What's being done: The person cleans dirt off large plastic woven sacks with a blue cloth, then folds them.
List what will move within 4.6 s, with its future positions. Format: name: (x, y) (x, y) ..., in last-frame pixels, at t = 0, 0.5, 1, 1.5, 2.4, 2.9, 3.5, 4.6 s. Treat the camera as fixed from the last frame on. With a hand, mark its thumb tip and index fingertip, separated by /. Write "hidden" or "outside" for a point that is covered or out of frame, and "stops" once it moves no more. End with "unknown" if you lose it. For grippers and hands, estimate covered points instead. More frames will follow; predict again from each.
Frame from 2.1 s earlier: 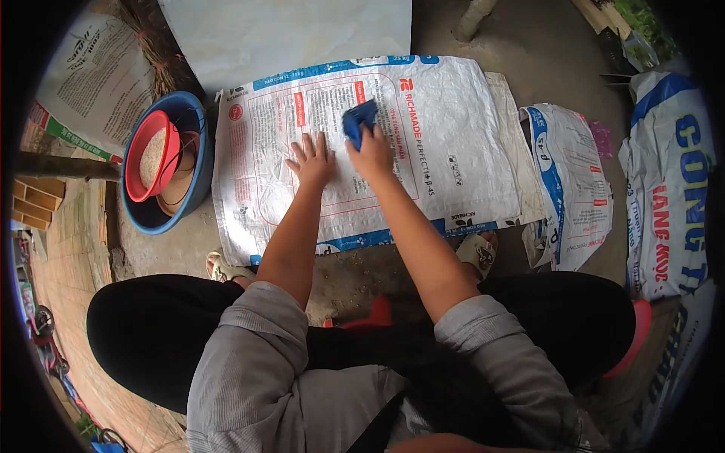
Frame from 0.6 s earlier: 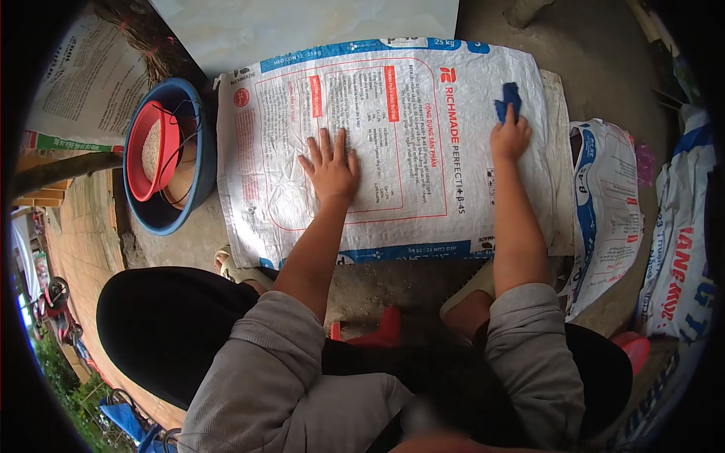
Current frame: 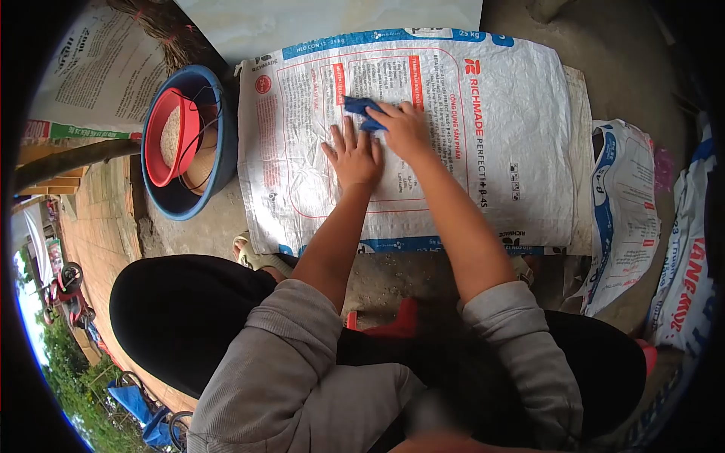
blue cloth: (364, 111) (501, 103) (414, 96) (393, 93) (373, 73) (546, 139) (316, 121) (278, 103)
left hand: (373, 145)/(363, 125) (374, 141)/(363, 118) (375, 141)/(364, 118) (375, 141)/(363, 119) (374, 140)/(361, 118) (372, 141)/(360, 118) (309, 103)/(303, 94) (285, 106)/(274, 88)
right hand: (387, 127)/(369, 108) (491, 118)/(501, 96) (436, 115)/(420, 95) (398, 125)/(391, 102) (396, 96)/(377, 81) (547, 147)/(548, 137) (382, 100)/(373, 93) unknown

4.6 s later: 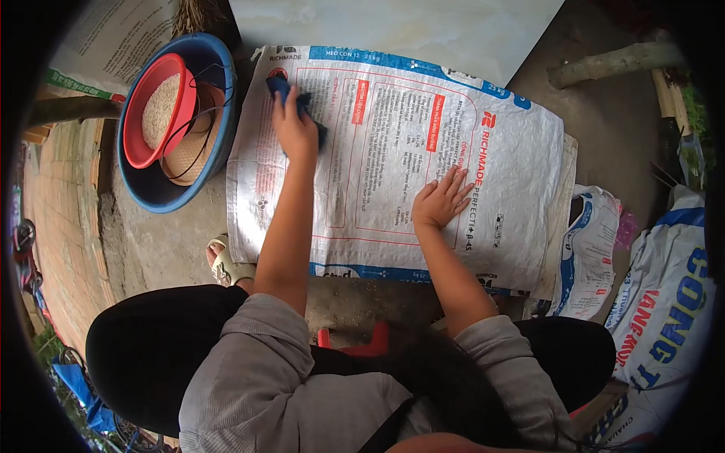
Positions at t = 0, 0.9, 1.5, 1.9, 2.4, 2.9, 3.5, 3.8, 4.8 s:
blue cloth: (294, 106) (314, 108) (330, 110) (390, 136) (311, 121) (404, 164) (344, 129) (401, 170) (321, 195)
left hand: (300, 111)/(295, 89) (320, 111)/(322, 92) (323, 121)/(335, 101) (398, 151)/(415, 135) (301, 121)/(307, 100) (427, 189)/(437, 173) (357, 138)/(369, 116) (413, 191)/(423, 181) (329, 213)/(341, 193)

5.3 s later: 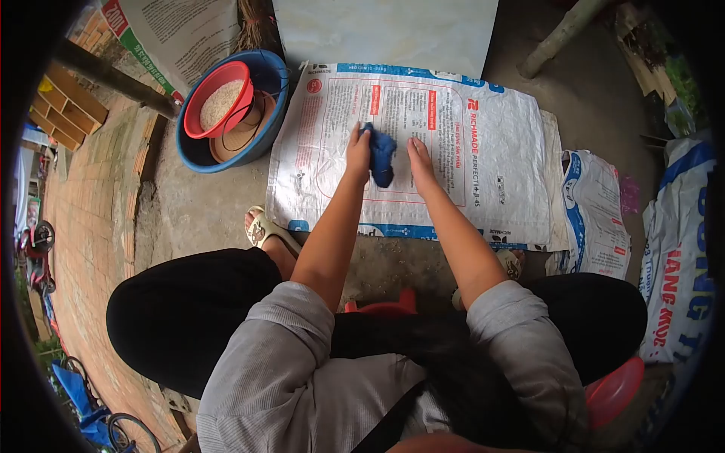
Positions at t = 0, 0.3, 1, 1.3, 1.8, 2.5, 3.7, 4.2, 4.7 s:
blue cloth: (381, 155) (443, 140) (511, 173) (491, 157) (481, 163) (406, 155) (501, 173) (365, 130) (374, 151)
left hand: (364, 129)/(364, 125) (412, 116)/(410, 107) (396, 154)/(392, 136) (395, 154)/(391, 137) (396, 153)/(392, 136) (392, 161)/(389, 141) (399, 156)/(389, 135) (356, 108)/(359, 109) (394, 141)/(382, 126)
right hand: (404, 145)/(412, 144) (447, 124)/(447, 123) (505, 180)/(510, 160) (477, 164)/(486, 145) (475, 174)/(477, 153) (401, 164)/(395, 146) (498, 173)/(508, 165) (387, 110)/(384, 102) (431, 147)/(444, 131)

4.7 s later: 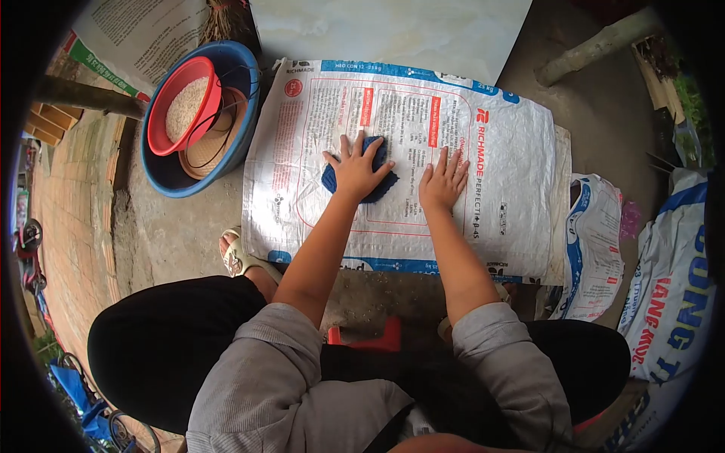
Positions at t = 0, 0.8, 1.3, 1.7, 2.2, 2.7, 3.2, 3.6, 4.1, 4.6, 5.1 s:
blue cloth: (362, 172) (397, 151) (276, 123) (397, 139) (288, 113) (392, 142) (399, 147) (295, 122) (350, 151) (373, 164) (261, 181)
left hand: (387, 162)/(374, 141) (442, 165)/(443, 147) (295, 100)/(286, 88) (428, 154)/(442, 139) (302, 108)/(298, 90) (399, 163)/(409, 146) (395, 163)/(416, 148) (310, 139)/(299, 114) (346, 175)/(359, 155) (361, 195)/(380, 170) (277, 202)/(267, 180)

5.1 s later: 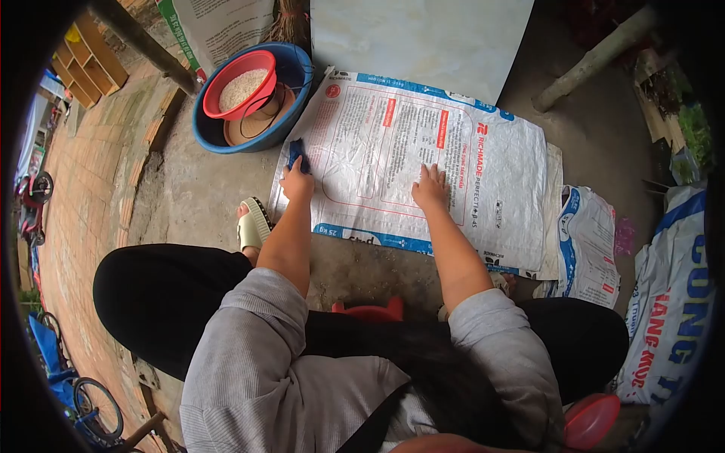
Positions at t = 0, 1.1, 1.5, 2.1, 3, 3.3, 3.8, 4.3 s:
blue cloth: (297, 155) (419, 133) (438, 133) (513, 145) (537, 171) (387, 149) (546, 207) (461, 197)
left hand: (307, 175)/(302, 157) (419, 105)/(419, 95) (392, 146)/(389, 130) (391, 147)/(389, 130) unknown
right hand: (414, 183)/(425, 165) (423, 108)/(430, 113) (429, 129)/(449, 122) (507, 150)/(514, 135) (530, 176)/(540, 161) (394, 154)/(387, 142) (539, 210)/(550, 196) (468, 208)/(458, 193)

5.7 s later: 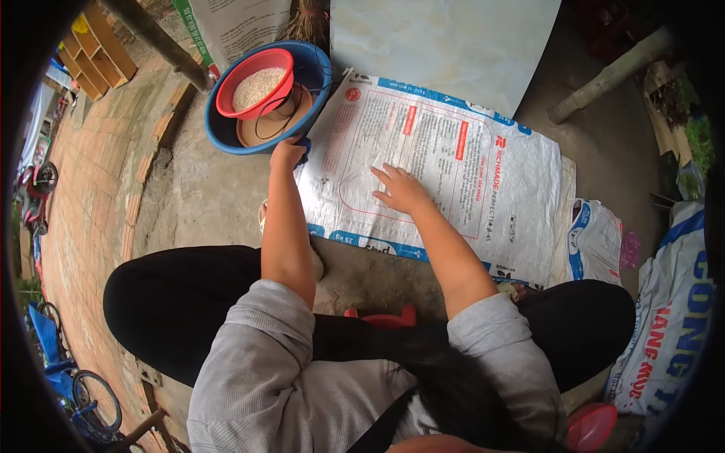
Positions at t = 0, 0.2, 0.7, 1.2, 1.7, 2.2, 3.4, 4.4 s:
blue cloth: (301, 151) (277, 180) (283, 176) stops
white Richmade woven sack with blue edges: (431, 174) (431, 174) (441, 173) (446, 176) (464, 186) (464, 189) (459, 187) (467, 189)
left hand: (305, 150)/(300, 131) (307, 164)/(288, 150) (331, 159)/(299, 151) (352, 129)/(345, 111) (429, 187)/(424, 180) (397, 167)/(374, 136) (400, 139)/(382, 127) (405, 157)/(398, 161)
right hand: (376, 193)/(375, 169) (380, 239)/(378, 205) (382, 196)/(380, 190) (389, 185)/(402, 166) (439, 170)/(434, 174) (408, 205)/(414, 197) (387, 153)/(388, 151) (405, 162)/(420, 160)

